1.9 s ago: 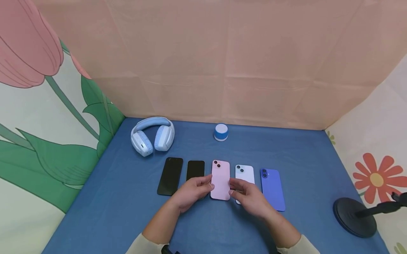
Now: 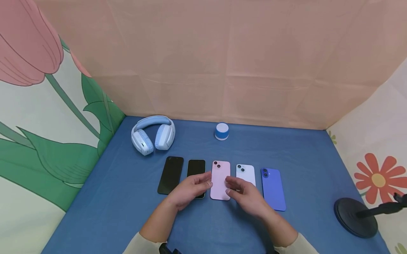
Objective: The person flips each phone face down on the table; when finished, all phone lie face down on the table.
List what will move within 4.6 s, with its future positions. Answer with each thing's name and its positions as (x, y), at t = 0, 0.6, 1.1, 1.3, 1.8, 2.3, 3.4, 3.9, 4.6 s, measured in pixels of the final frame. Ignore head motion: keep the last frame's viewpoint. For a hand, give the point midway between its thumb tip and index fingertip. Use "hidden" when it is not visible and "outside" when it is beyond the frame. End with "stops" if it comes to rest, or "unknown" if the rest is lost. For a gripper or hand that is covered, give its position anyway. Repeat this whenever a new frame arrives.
left hand: (209, 178) (201, 175) (194, 175) (192, 176) (190, 179) (189, 182) (187, 176) (190, 174) (196, 172)
right hand: (223, 184) (217, 184) (211, 184) (209, 184) (204, 183) (200, 184) (199, 182) (198, 181) (200, 178)

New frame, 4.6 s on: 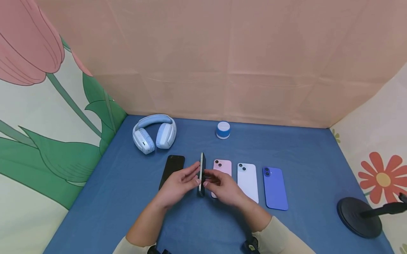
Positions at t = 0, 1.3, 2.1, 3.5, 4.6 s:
light green phone: (202, 174) (208, 175) (211, 175) (205, 175) (197, 175)
left hand: (197, 171) (200, 174) (199, 176) (194, 175) (185, 174)
right hand: (201, 177) (210, 177) (215, 179) (209, 179) (203, 181)

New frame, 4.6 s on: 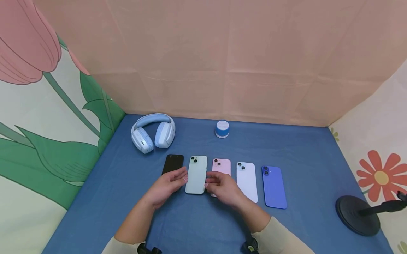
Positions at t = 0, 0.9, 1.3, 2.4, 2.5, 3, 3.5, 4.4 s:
left hand: (184, 173) (184, 174) (183, 174) (170, 171) (168, 171) (163, 171) stops
right hand: (203, 180) (203, 177) (201, 177) (190, 178) (188, 178) (181, 179) (176, 179) (178, 176)

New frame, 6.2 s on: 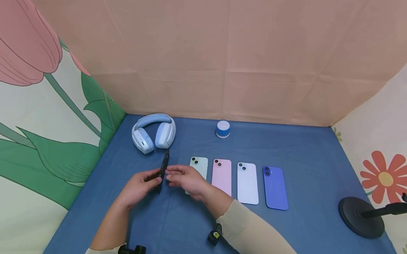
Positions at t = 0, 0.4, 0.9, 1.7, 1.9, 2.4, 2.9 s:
black phone: (163, 171) (161, 172) (161, 172) (166, 172) (168, 172) (171, 173) (172, 174)
right hand: (164, 173) (166, 177) (167, 179) (171, 180) (172, 181) (175, 181) (177, 182)

